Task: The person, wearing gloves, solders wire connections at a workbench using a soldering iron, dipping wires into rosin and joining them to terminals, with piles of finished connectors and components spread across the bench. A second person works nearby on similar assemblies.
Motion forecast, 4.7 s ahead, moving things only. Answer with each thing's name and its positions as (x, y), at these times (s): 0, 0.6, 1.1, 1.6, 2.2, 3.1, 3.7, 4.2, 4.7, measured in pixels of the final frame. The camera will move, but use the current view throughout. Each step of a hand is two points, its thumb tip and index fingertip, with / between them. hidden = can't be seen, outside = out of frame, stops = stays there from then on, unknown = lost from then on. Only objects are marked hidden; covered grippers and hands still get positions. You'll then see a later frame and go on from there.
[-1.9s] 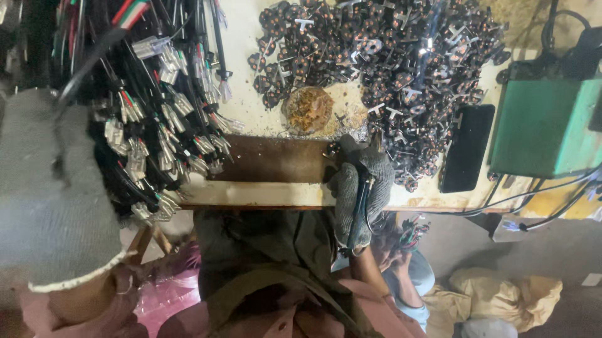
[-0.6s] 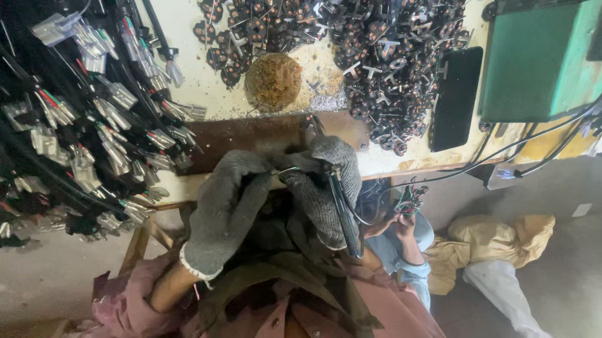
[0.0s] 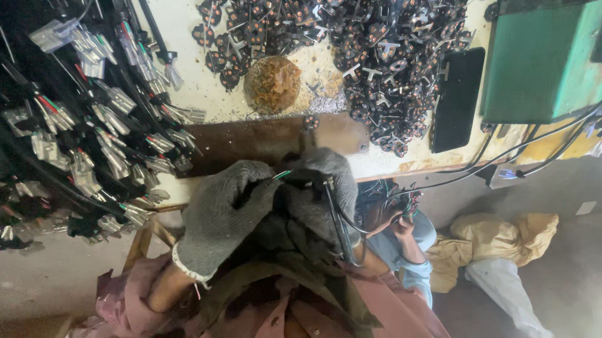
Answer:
soldering iron: (333, 202) (345, 187) (354, 188) (336, 174) (334, 201) (329, 204) (322, 206) (327, 206) (374, 190)
black cable with colored wires: (278, 177) (285, 178) (262, 144) (267, 150) (278, 149) (280, 153) hidden hidden (275, 154)
small black terminal with metal tab: (310, 123) (310, 123) (310, 123) (301, 137) (284, 138) stops
left hand: (268, 188)/(267, 176) (277, 188)/(276, 178) (265, 156)/(257, 147) (264, 155)/(257, 147) (282, 156)/(274, 148) (287, 157)/(277, 151) (284, 162)/(280, 151) (285, 165)/(279, 149) (279, 158)/(276, 145)
right hand: (281, 184)/(297, 169) (309, 158)/(317, 150) (316, 148)/(331, 142) (310, 147)/(318, 121) (308, 186)/(311, 180) (309, 182)/(307, 175) (302, 198)/(302, 183) (304, 189)/(304, 178) (350, 168)/(344, 158)

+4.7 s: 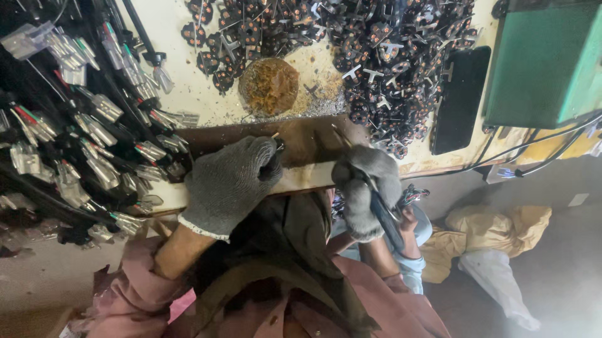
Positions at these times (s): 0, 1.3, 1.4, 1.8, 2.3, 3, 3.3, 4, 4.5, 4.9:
soldering iron: (373, 194) (334, 190) (325, 205) (339, 196) (338, 193) (350, 179) (327, 187) (322, 178) (316, 181) (330, 182)
black cable with colored wires: (271, 155) (269, 151) (268, 150) (284, 147) (272, 157) (250, 79) (262, 161) (279, 165) (274, 157) (275, 158)
small black terminal with metal tab: (278, 143) (275, 142) (274, 140) (284, 138) (270, 146) (224, 48) (245, 134) (282, 149) stops
left hand: (275, 160)/(272, 146) (278, 157)/(265, 152) (279, 154)/(266, 150) (283, 161)/(268, 154) (267, 184)/(267, 171) (261, 76)/(249, 69) (255, 168)/(251, 161) (264, 168)/(270, 154) (274, 159)/(269, 149) (272, 164)/(264, 154)
right hand: (348, 171)/(342, 160) (296, 171)/(305, 148) (292, 183)/(298, 162) (296, 179)/(298, 168) (288, 176)/(293, 166) (319, 150)/(332, 138) (298, 161)/(298, 147) (293, 155)/(300, 138) (303, 148)/(300, 139) (305, 170)/(309, 148)

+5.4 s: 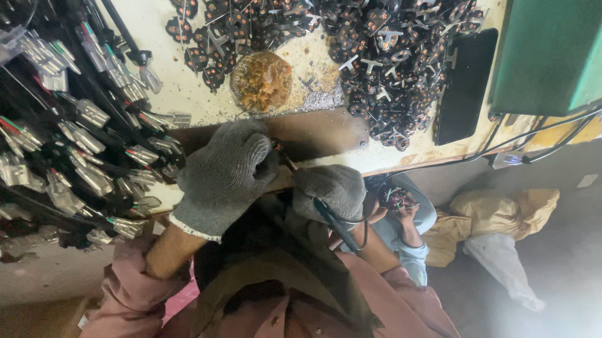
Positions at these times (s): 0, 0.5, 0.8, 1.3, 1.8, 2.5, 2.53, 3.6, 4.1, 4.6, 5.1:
soldering iron: (320, 205) (324, 206) (322, 202) (318, 207) (321, 201) (365, 204) (370, 216) (339, 160) (332, 175) (321, 168) (334, 164)
black cable with colored wires: (272, 150) (274, 150) (272, 149) (273, 148) (274, 147) (252, 151) (246, 149) (253, 145) (266, 151) (257, 156) hidden
small black terminal with metal tab: (277, 146) (277, 146) (277, 146) (277, 146) (277, 146) (257, 146) (250, 145) (256, 141) (270, 147) (276, 153) hidden
left hand: (270, 155)/(262, 148) (274, 161)/(266, 149) (271, 153)/(264, 146) (273, 159)/(266, 150) (273, 154)/(266, 147) (257, 159)/(250, 150) (255, 157)/(247, 150) (253, 150)/(246, 146) (266, 161)/(256, 152) (229, 177)/(206, 154) (237, 91)/(199, 9)
right hand: (302, 199)/(299, 183) (303, 190)/(298, 180) (302, 181)/(299, 175) (304, 192)/(298, 184) (303, 178)/(300, 172) (333, 206)/(338, 176) (326, 199)/(334, 168) (319, 142)/(319, 122) (303, 168)/(311, 143) (300, 152)/(309, 124) (326, 132)/(332, 130)

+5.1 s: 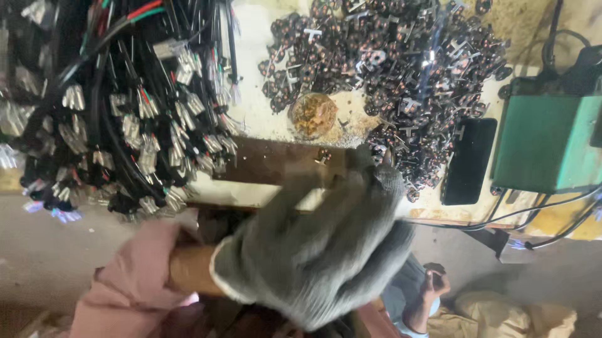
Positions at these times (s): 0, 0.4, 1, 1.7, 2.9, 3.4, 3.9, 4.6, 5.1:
soldering iron: (352, 205) (363, 203) (355, 235) (363, 235) (348, 223) (350, 227) (335, 239) (354, 225) (350, 210)
black cable with colored wires: (85, 58) (71, 48) (124, 147) (329, 207) (302, 199) (299, 203) (288, 194) (302, 207) (299, 143)
left hand: (325, 103)/(322, 56) (67, 131)/(66, 116) (247, 203)/(255, 182) (286, 230)/(294, 214) (287, 209)/(287, 194) (287, 212)/(288, 196) (283, 203)/(287, 195) (292, 215)/(294, 206) (291, 157)/(284, 148)
right hand: (349, 176)/(354, 177) (341, 169)/(345, 181) (337, 186)/(342, 180) (354, 202)/(346, 196) (304, 207)/(309, 194) (306, 209)/(325, 198) (298, 214)/(303, 200) (311, 212)/(318, 201) (329, 187)/(349, 169)

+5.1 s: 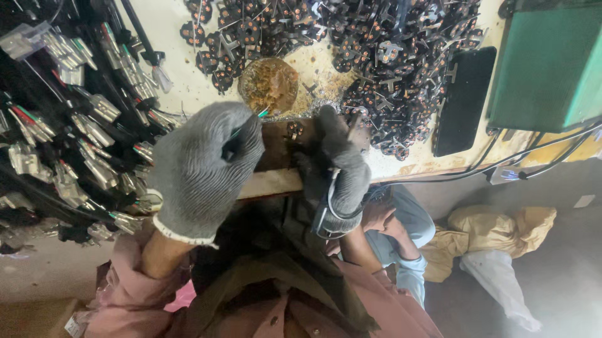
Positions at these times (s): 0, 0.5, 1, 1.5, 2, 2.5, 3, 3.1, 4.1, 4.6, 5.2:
soldering iron: (334, 178) (321, 179) (325, 208) (316, 207) (319, 206) (317, 204) (316, 204) (317, 204) (346, 181) (338, 182) (334, 195)
black cable with colored wires: (259, 116) (256, 152) (267, 151) (272, 152) hidden hidden hidden hidden (262, 158) (270, 154) (269, 153)
small black terminal with metal tab: (294, 131) (286, 144) (276, 139) (276, 139) (276, 139) (276, 139) (276, 139) (276, 139) (269, 149) (277, 145) (274, 144)
left hand: (253, 135)/(241, 127) (253, 160)/(245, 153) (266, 163)/(262, 149) (270, 157)/(263, 150) (273, 157)/(262, 155) (272, 155)/(262, 153) (272, 160)/(264, 154) (272, 161)/(264, 155) (264, 162)/(258, 155) (278, 161)/(266, 157) (281, 157)/(266, 149)
right hand: (308, 155)/(326, 133) (294, 154)/(303, 142) (294, 193)/(300, 174) (289, 187)/(294, 175) (296, 184)/(301, 177) (300, 181)/(302, 177) (298, 178)/(296, 177) (299, 178)/(298, 178) (313, 167)/(318, 154) (316, 173)/(321, 155) (301, 168)/(298, 155)

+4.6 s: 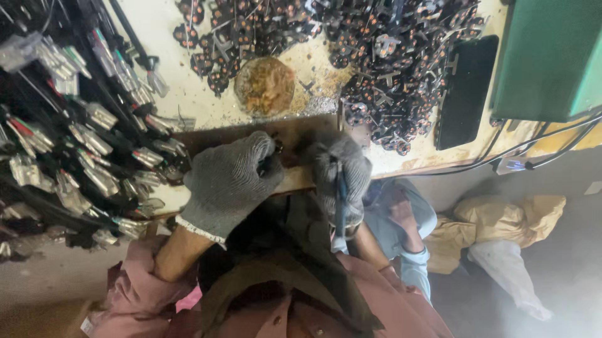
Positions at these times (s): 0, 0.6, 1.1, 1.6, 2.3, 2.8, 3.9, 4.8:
soldering iron: (340, 178) (336, 192) (340, 193) (329, 197) (337, 183) (335, 183) (344, 180) (315, 185)
black cable with colored wires: (270, 153) (269, 152) (280, 151) (272, 155) (276, 164) (279, 168) (248, 115) (286, 181)
small black terminal with metal tab: (277, 144) (274, 142) (277, 138) (274, 144) (271, 132) (268, 133) (212, 68) (284, 145)
left hand: (278, 160)/(265, 156) (281, 156)/(266, 148) (280, 151)/(268, 149) (265, 181)/(264, 169) (266, 172)/(263, 163) (271, 174)/(267, 165) (262, 127)/(252, 114) (273, 183)/(272, 169)
right hand: (317, 171)/(321, 152) (302, 165)/(298, 153) (288, 179)/(295, 169) (285, 177)/(283, 164) (289, 177)/(293, 163) (289, 181)/(294, 160) (310, 158)/(312, 144) (301, 167)/(298, 150)

